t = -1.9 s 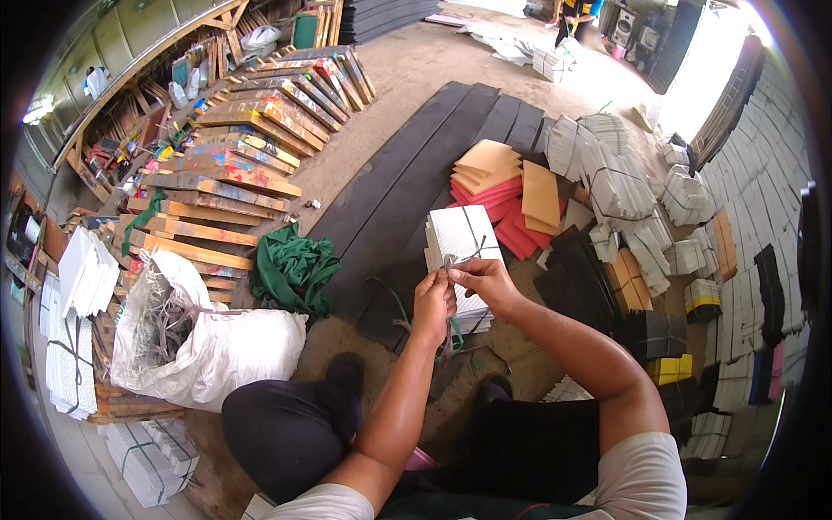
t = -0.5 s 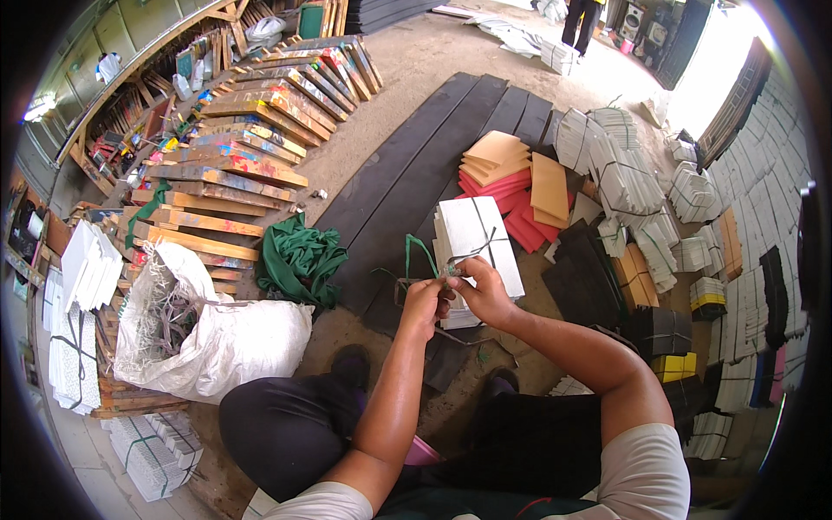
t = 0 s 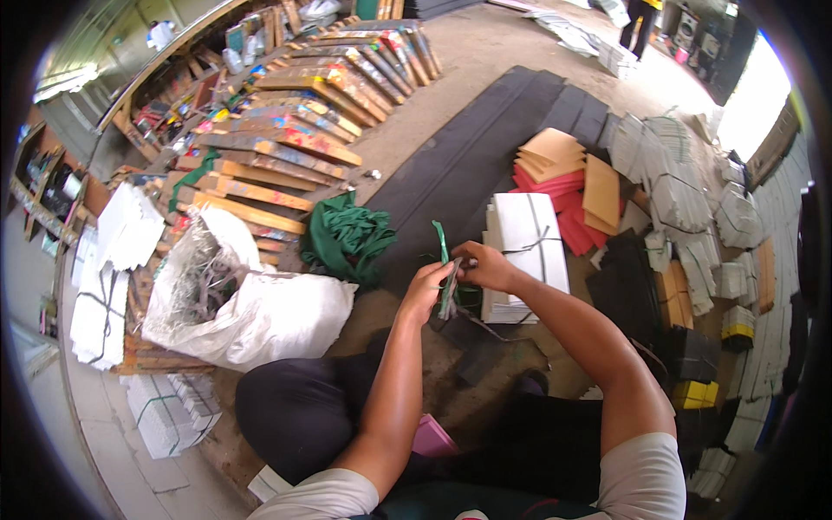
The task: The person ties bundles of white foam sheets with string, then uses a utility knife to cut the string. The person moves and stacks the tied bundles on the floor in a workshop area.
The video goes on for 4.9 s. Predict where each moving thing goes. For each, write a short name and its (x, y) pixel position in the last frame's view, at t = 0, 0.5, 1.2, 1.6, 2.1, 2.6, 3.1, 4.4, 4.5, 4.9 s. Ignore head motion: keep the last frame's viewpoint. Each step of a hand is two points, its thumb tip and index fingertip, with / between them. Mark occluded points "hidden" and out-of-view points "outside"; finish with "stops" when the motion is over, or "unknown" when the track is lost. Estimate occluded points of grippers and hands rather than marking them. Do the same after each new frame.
green string: (442, 247) (334, 251) (142, 227) (105, 302) (146, 308) (151, 322) (239, 259) stops
grey string: (450, 302) (403, 266) (424, 308) stops
long grey string: (208, 283) (208, 283) (208, 283) (208, 283) (235, 293) (189, 160) (431, 134) (326, 141) (326, 134) (386, 69)
left hand: (451, 263)/(459, 273) (301, 208)/(302, 217) (80, 242)/(84, 230) (101, 287)/(96, 267) (227, 316)/(219, 281) (221, 304)/(216, 293) (219, 287)/(215, 298) (248, 250)/(241, 252) (240, 254)/(233, 259) (142, 175)/(141, 196)
right hand: (459, 272)/(456, 253) (401, 243)/(406, 244) (268, 192)/(277, 202) (141, 275)/(143, 266) (249, 288)/(250, 281) (237, 10)/(243, 32) (706, 11)/(703, 16) (414, 76)/(405, 97) (459, 55)/(445, 75) (671, 93)/(665, 91)

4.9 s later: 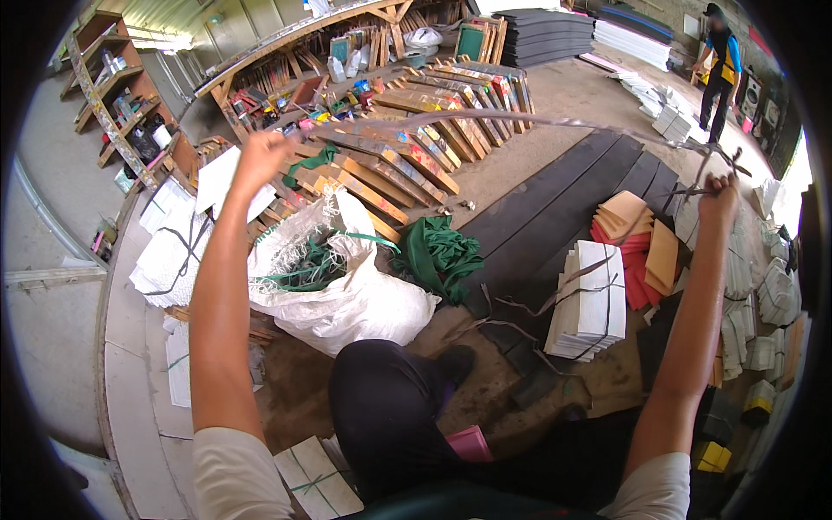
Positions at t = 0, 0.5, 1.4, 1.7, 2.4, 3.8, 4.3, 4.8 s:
long grey string: (546, 121) (590, 199) (568, 296) (560, 301) (574, 288) (564, 290) (563, 300) (571, 303)
left hand: (304, 135)/(293, 153) (539, 175)/(528, 146) (599, 257)/(596, 260) (600, 270)/(603, 265) (583, 221)/(585, 228) (588, 216)/(585, 238) (597, 225)/(594, 243) (607, 245)/(607, 241)
right hand: (735, 173)/(731, 171) (649, 157)/(641, 163) (608, 242)/(612, 245) (613, 255)/(610, 257) (593, 257)/(597, 254) (588, 254)/(586, 262) (596, 246)/(604, 241) (609, 236)/(607, 240)

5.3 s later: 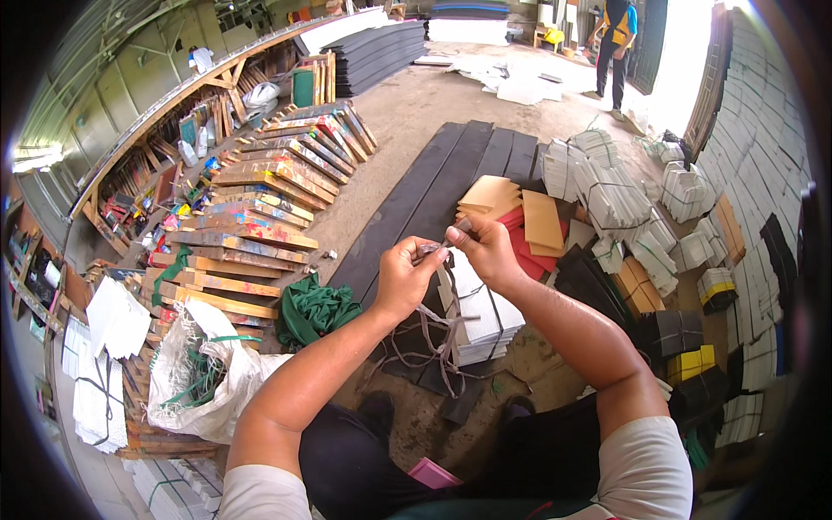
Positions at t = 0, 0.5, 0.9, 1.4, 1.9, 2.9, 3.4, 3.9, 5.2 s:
long grey string: (435, 325) (425, 330) (465, 325) (460, 330) (438, 324) (370, 326) (304, 393) (342, 332) (371, 340)
left hand: (443, 250)/(439, 252) (449, 250)/(451, 271) (464, 253)/(470, 272) (458, 254)/(471, 270) (430, 250)/(444, 259) (329, 263)/(336, 267) (288, 352)/(291, 351) (322, 281)/(321, 275) (390, 269)/(389, 274)
right hand: (449, 231)/(454, 239) (471, 200)/(459, 211) (478, 193)/(476, 201) (498, 171)/(486, 181) (441, 242)/(443, 251) (397, 280)/(397, 277) (212, 346)/(212, 333) (335, 278)/(336, 271) (402, 278)/(406, 269)

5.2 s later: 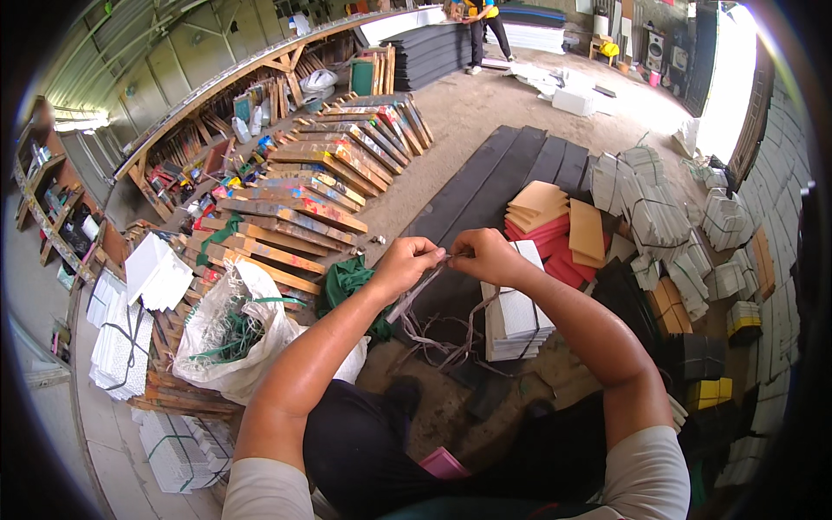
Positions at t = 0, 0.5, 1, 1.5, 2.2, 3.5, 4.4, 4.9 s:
long grey string: (416, 318) (409, 331) (416, 324) (416, 323) (423, 321) (316, 302) (408, 307) (387, 225)
left hand: (443, 253)/(442, 258) (446, 250)/(454, 252) (441, 242)/(450, 245) (443, 239)/(442, 240) (443, 240)/(444, 251) (184, 174)/(196, 170) (407, 275)/(400, 253) (294, 225)/(290, 236)
right hand: (454, 262)/(458, 254) (456, 258)/(462, 242) (453, 249)/(457, 242) (454, 234)/(456, 234) (459, 229)/(458, 237) (610, 97)/(620, 82) (398, 253)/(394, 250) (484, 224)/(491, 230)

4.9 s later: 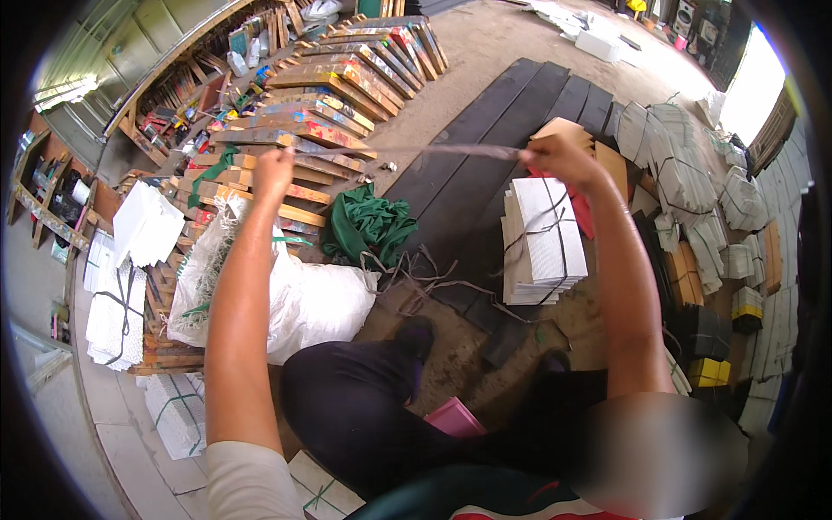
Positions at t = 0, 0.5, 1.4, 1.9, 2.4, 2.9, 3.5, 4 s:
grey string: (458, 285) (458, 285) (452, 243) (484, 243) (464, 281) (464, 281) (464, 281) (465, 240)
long grey string: (410, 149) (399, 271) (322, 242) (461, 223) (443, 183) (423, 259) (426, 275) (383, 274)
left hand: (300, 152)/(295, 164) (392, 267)/(383, 251) (312, 200)/(305, 197) (491, 207)/(485, 189) (333, 188)/(326, 208) (453, 213)/(456, 217) (432, 209)/(443, 235) (368, 212)/(377, 229)
right hand: (522, 156)/(527, 164) (500, 178)/(501, 191) (480, 256)/(487, 259) (485, 188)/(489, 185) (549, 182)/(547, 181) (468, 223)/(462, 216) (445, 224)/(443, 219) (432, 281)/(431, 276)

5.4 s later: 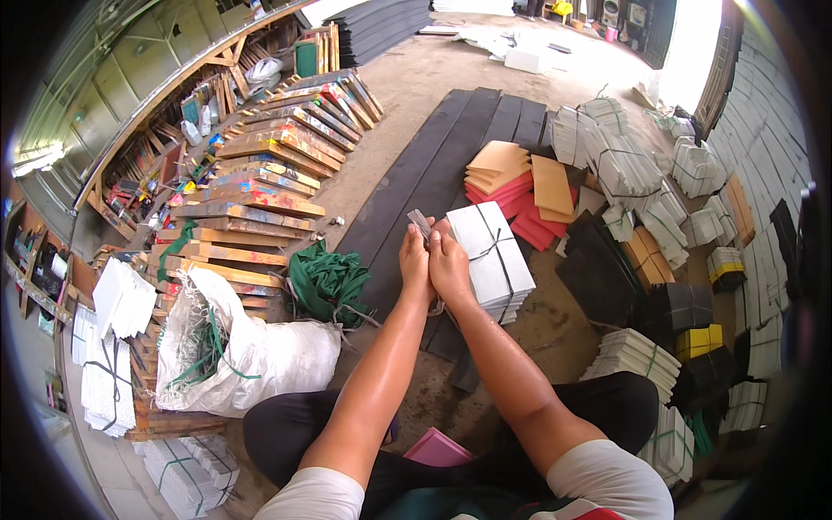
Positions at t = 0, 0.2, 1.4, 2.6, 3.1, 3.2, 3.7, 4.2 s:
grey string: (435, 302) (432, 302) (451, 291) (455, 297) (456, 293) (457, 293) (452, 287) (450, 289)
left hand: (410, 225)/(430, 220) (408, 227)/(427, 226) (453, 205)/(469, 221) (449, 208)/(458, 234) (456, 215)/(462, 227) (454, 213)/(459, 225) (454, 219)/(452, 229) (443, 221)/(457, 244)
right hand: (436, 231)/(433, 245) (431, 238)/(430, 249) (460, 210)/(467, 210) (454, 216)/(458, 230) (465, 208)/(461, 220) (467, 210)/(461, 221) (455, 217)/(451, 222) (455, 219)/(455, 221)

